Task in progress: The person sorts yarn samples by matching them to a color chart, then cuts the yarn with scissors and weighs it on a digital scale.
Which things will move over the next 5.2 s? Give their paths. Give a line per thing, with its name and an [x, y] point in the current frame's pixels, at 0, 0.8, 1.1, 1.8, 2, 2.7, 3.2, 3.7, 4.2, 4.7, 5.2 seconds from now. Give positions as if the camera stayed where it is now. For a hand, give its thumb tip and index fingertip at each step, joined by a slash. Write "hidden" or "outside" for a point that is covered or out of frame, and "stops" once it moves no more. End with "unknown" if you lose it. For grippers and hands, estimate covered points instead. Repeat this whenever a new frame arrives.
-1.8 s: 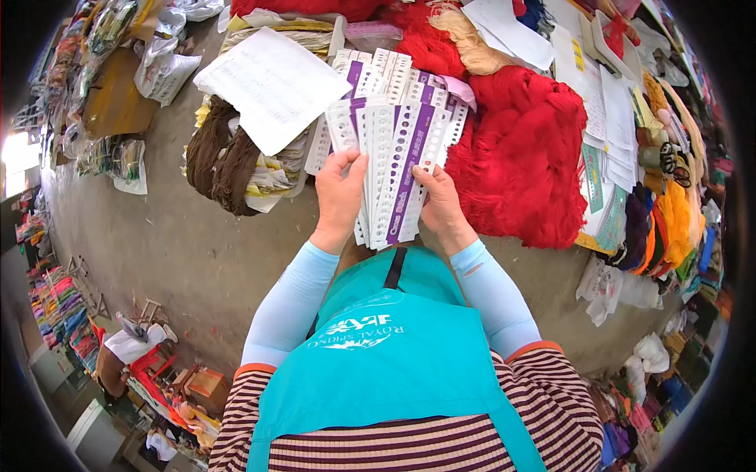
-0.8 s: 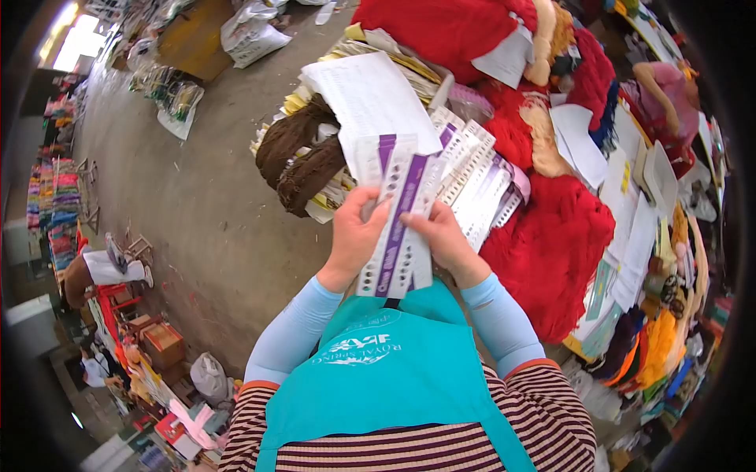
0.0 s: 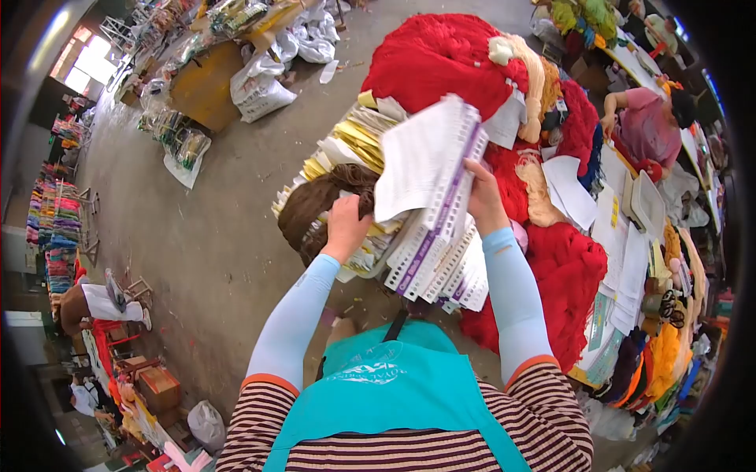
carried bunch of white and purple thread cards: [458, 171] [418, 171] [351, 103] [299, 18] [315, 4] outside outside outside outside outside outside
white paper chart sheet: [419, 159] [371, 164] [311, 107] [279, 32] [291, 16] outside outside outside outside stops
brown yarn skein: [321, 206] [122, 250] [136, 193] [204, 60] [229, 25] outside outside outside outside outside outside
left hand: [367, 214]/[358, 203] [80, 244]/[87, 242] [111, 171]/[115, 172] [192, 40]/[195, 41] [226, 7]/[227, 9] outside outside outside outside outside outside
right hand: [468, 161]/[454, 155] [395, 166]/[389, 141] [322, 92]/[318, 80] [284, 5]/[285, 5] outside outside outside outside outside outside outside

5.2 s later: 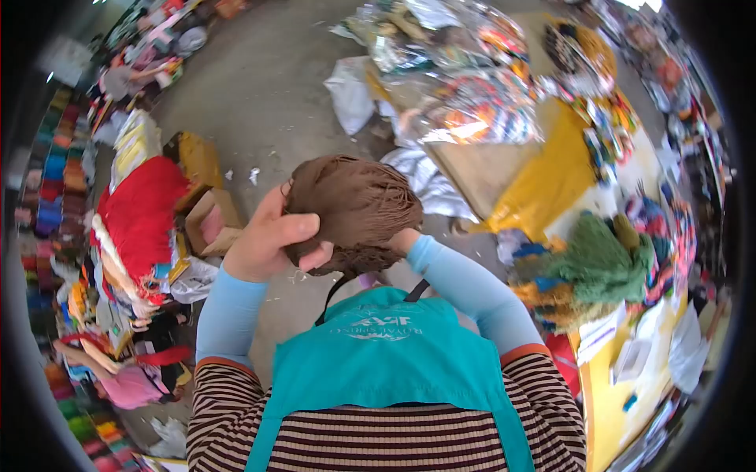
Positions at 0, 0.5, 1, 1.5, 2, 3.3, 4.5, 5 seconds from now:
brown yarn skein: [352, 212] [215, 129] [184, 69] [165, 71] [163, 58] [102, 98] [74, 169] [75, 195]
left hand: [305, 217]/[336, 185] [207, 189]/[205, 188] [194, 100]/[185, 101] [146, 78]/[138, 76] [147, 73]/[143, 71] [99, 94]/[95, 98] [72, 186]/[72, 191] [78, 203]/[76, 207]
right hand: [343, 208]/[340, 196] [205, 117]/[194, 110] [156, 67]/[151, 65] [176, 57]/[171, 57] [172, 38]/[169, 35] [129, 91]/[130, 93] [69, 165]/[65, 168] [68, 197]/[66, 201]

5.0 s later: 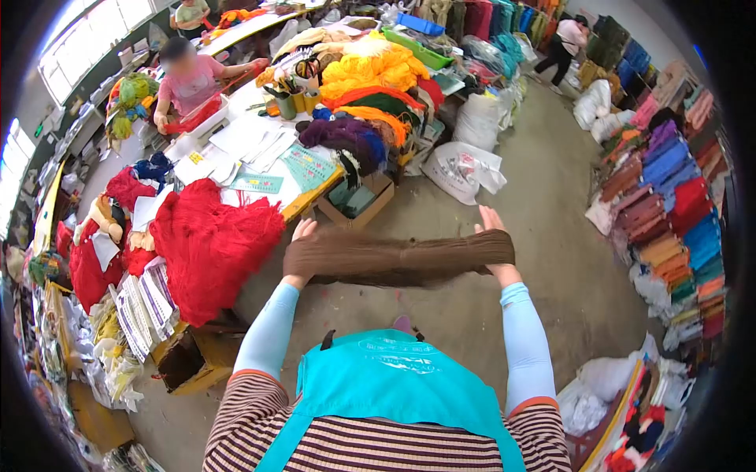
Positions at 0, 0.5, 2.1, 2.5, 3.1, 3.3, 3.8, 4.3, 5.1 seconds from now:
brown yarn skein: [399, 256] [391, 198] [271, 205] [263, 175] [263, 170] [264, 173] [266, 184] [262, 205] [274, 257]
left hand: [318, 240]/[316, 224] [311, 216]/[307, 198] [273, 190]/[272, 196] [265, 179]/[268, 186] [262, 172]/[267, 175] [263, 175]/[269, 180] [264, 187]/[272, 194] [258, 209]/[268, 215] [258, 267]/[271, 271]
right hand: [477, 228]/[485, 207] [439, 151]/[432, 133] [292, 197]/[299, 204] [297, 72]/[295, 75] [286, 81]/[290, 82] [290, 77]/[291, 82] [300, 69]/[297, 73] [302, 86]/[292, 92] [297, 74]/[300, 78]

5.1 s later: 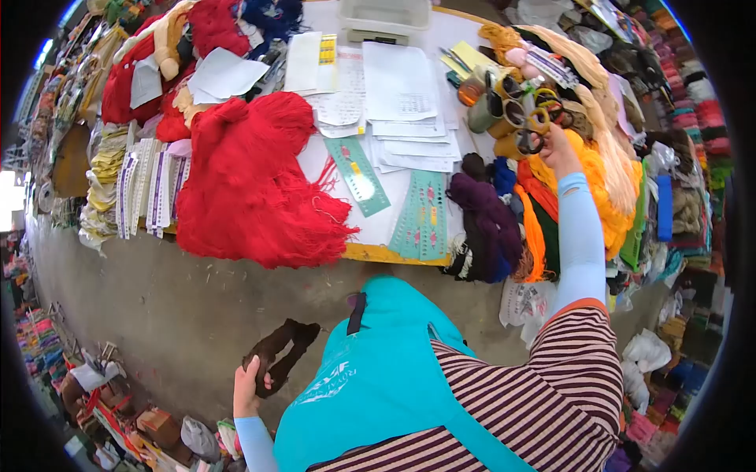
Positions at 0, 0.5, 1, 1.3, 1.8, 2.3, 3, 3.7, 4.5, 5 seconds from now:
brown yarn skein: [280, 352] [259, 311] [270, 304] [274, 318] [276, 317] [277, 332] [249, 347] [190, 397] [211, 408] [209, 407]
scissors with black and yellow handles: [534, 130] [508, 104] stops
large scissors with yellow and grey wrapped handles: hidden hidden [279, 85] [279, 85] [295, 70] [330, 103] [394, 143] [254, 374] [253, 391] [256, 384]
left hand: [257, 356]/[267, 365] [243, 339]/[254, 349] [250, 331]/[262, 340] [261, 346]/[273, 352] [263, 348]/[276, 354] [266, 356]/[279, 362] [233, 365]/[252, 368] [173, 394]/[194, 402] [214, 421]/[221, 425] [195, 405]/[210, 407]
right hand: [540, 121]/[536, 129] [537, 101]/[536, 108] [280, 74]/[280, 74] [273, 83]/[272, 82] [288, 67]/[288, 67] [303, 96]/[307, 92] [383, 138]/[375, 157] [233, 373]/[254, 405] [240, 414]/[253, 417] [234, 398]/[257, 419]

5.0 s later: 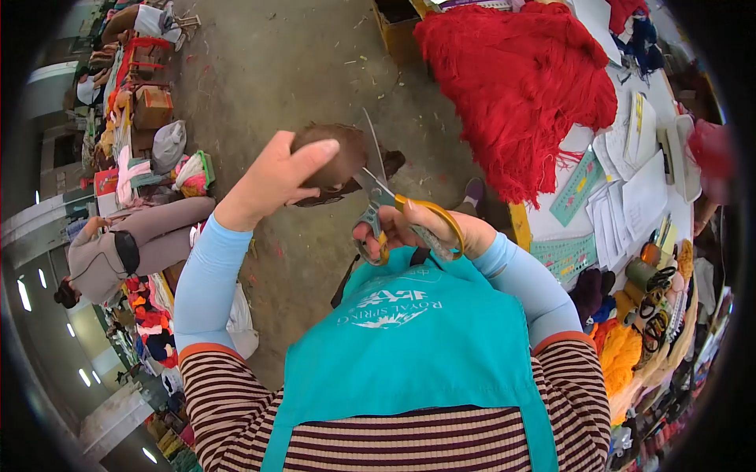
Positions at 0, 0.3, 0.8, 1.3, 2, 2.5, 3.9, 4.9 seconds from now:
brown yarn skein: [337, 163] [355, 161] [368, 193] [369, 211] [261, 159] [302, 116] [193, 183] [204, 173]
large scissors with yellow and grey wrapped handles: [396, 203] [396, 201] [402, 233] [397, 236] [421, 115] outside [350, 184] [366, 193]
left hand: [329, 140]/[330, 162] [342, 178]/[328, 194] [352, 232]/[312, 235] [366, 252]/[330, 253] [223, 120]/[262, 146] [234, 81]/[368, 84] [86, 159]/[102, 187] [81, 143]/[99, 171]
right hand: [410, 202]/[363, 237] [407, 213]/[388, 243] [406, 259]/[418, 270] [390, 259]/[398, 258] [390, 174]/[391, 136] outside [344, 228]/[357, 215] [360, 240]/[369, 223]

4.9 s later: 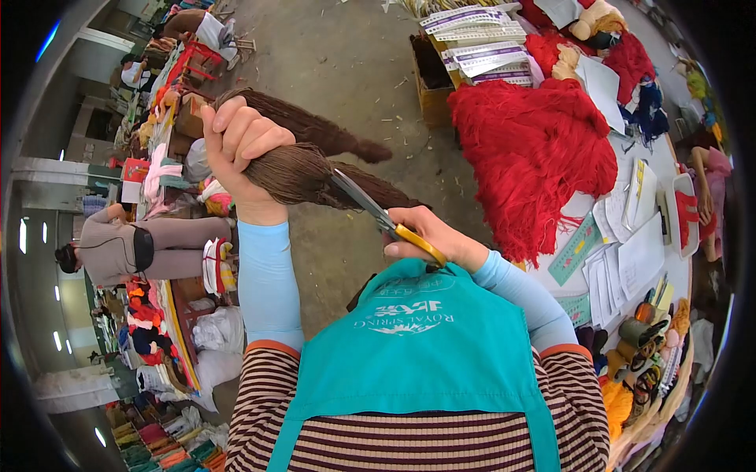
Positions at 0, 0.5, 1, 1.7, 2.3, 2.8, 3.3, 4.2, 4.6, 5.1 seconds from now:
brown yarn skein: [295, 165] [324, 156] [294, 71] [321, 25] [291, 30] [280, 37] outside [422, 84] [419, 100] [370, 88]
large scissors with yellow and grey wrapped handles: [392, 224] [418, 187] [464, 200] [452, 175] [446, 168] [452, 180] [518, 189] [591, 301] [594, 288] [597, 284]
left hand: [205, 106]/[216, 132] [241, 86]/[249, 113] unknown
right hand: [385, 253]/[393, 243] [411, 209]/[416, 215] [453, 216]/[464, 215] [446, 192]/[460, 177] [440, 188]/[453, 170] [448, 204]/[462, 186] [507, 203]/[516, 208] [587, 299]/[588, 309] [586, 289]/[591, 298] [585, 281]/[587, 295]

